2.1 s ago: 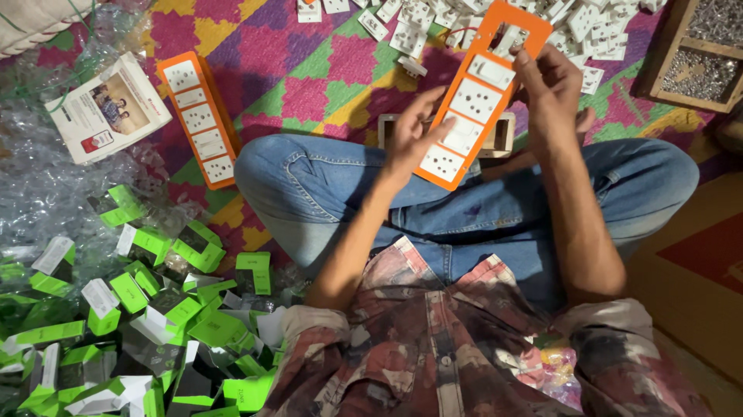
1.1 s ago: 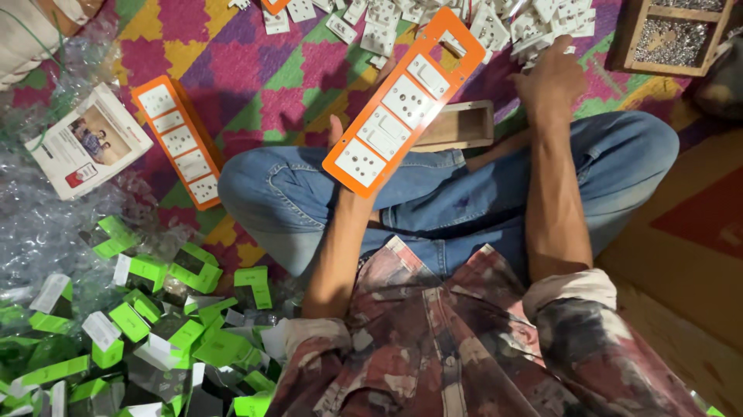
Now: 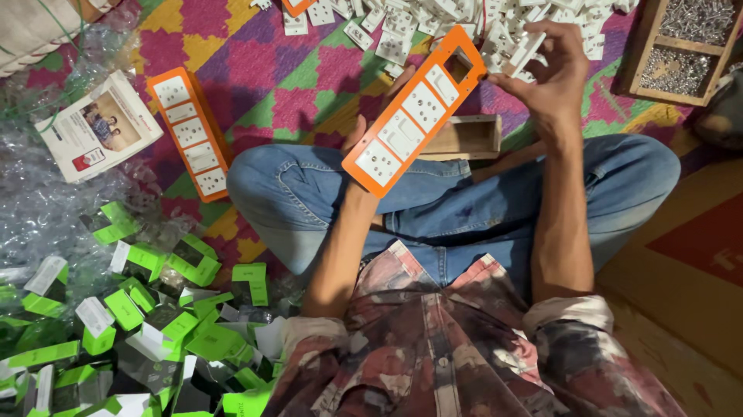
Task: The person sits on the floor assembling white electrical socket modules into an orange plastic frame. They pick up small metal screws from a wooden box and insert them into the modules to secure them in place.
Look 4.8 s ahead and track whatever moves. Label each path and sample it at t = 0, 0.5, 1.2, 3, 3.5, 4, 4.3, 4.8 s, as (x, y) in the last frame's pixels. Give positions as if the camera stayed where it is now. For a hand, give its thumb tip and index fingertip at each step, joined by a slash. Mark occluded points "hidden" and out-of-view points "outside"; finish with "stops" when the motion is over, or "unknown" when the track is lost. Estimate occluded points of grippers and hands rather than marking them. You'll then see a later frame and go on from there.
orange plastic socket frame: (414, 110) (422, 122) (426, 118) (433, 154) (431, 152) (432, 156) (428, 158) (426, 158)
white socket module: (524, 53) (475, 79) (479, 77) (459, 117) (461, 117) (461, 120) (459, 120) (454, 120)
left hand: (353, 118)/(412, 71) (369, 123)/(428, 79) (362, 123)/(426, 85) (452, 125)/(442, 113) (454, 127)/(442, 121) stops
right hand: (486, 78)/(521, 31) (469, 109)/(474, 64) (490, 82)/(500, 49) (702, 9)/outside outside unknown

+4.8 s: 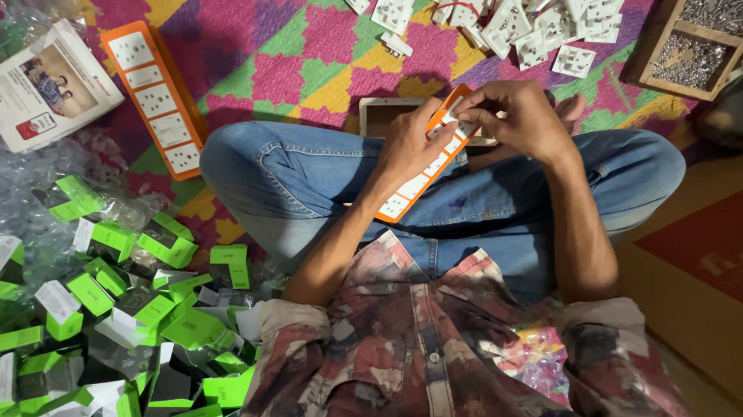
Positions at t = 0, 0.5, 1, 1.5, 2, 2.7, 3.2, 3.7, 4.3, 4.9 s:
orange plastic socket frame: (425, 155) (424, 158) (423, 149) (427, 147) (435, 145) (432, 145) (412, 184) (388, 271) (304, 317) (279, 324)
white socket module: (457, 117) (455, 108) (453, 100) (458, 102) (466, 112) (477, 114) (425, 128) (386, 223) (273, 278) (220, 283)
left hand: (455, 125)/(443, 116) (457, 116)/(445, 106) (459, 104)/(448, 91) (459, 104)/(449, 89) (478, 139)/(455, 91) (470, 165)/(465, 115) (444, 174)/(421, 123) (402, 259)/(374, 203) (307, 315)/(255, 266) (247, 324)/(223, 263)
right hand: (468, 118)/(462, 105) (468, 109)/(464, 96) (466, 95)/(467, 78) (467, 90)/(463, 84) (469, 86)/(476, 71) (509, 91)/(511, 75) outside/(706, 226) (451, 205)/(465, 183) (400, 187)/(409, 164) (456, 297)/(457, 277)

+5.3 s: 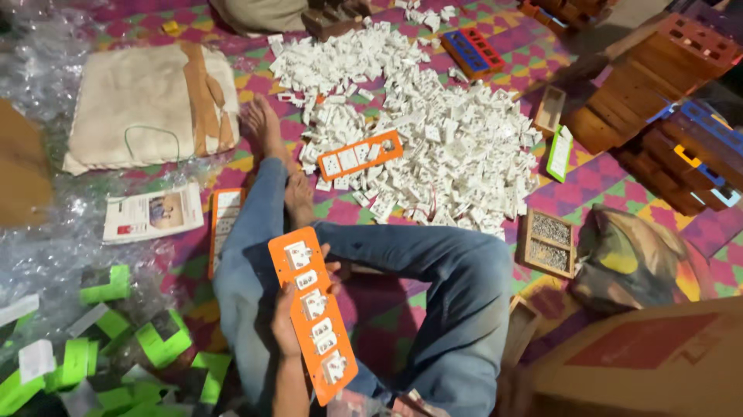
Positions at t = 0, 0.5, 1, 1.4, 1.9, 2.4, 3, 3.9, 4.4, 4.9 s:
orange plastic socket frame: (312, 313) (348, 308) (334, 337) (304, 333) (316, 285) (290, 264) (284, 273) stops
white socket module: (298, 254) (336, 243) (323, 279) (288, 281) (313, 233) (277, 220) (265, 233) stops
left hand: (284, 283)/(302, 245) (316, 273)/(340, 239) (302, 298)/(330, 265) (270, 305)/(298, 269) (291, 252)/(322, 236) (262, 240)/(286, 216) (252, 252)/(271, 225) stops
right hand: (449, 283)/(447, 277) (328, 253)/(328, 245) (265, 156)/(274, 143) (271, 136)/(276, 122) (426, 337)/(430, 323) (338, 263)/(337, 260) (487, 247)/(450, 205) (539, 204)/(611, 117) (563, 206)/(627, 126) (621, 188)/(650, 90)

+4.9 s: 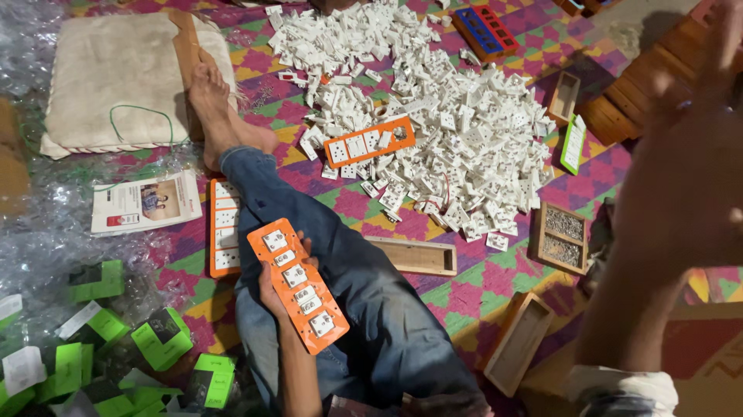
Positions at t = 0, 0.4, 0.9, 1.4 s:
right hand: outside (590, 211)/(621, 129) (426, 263)/(424, 248) (426, 280)/(422, 279)

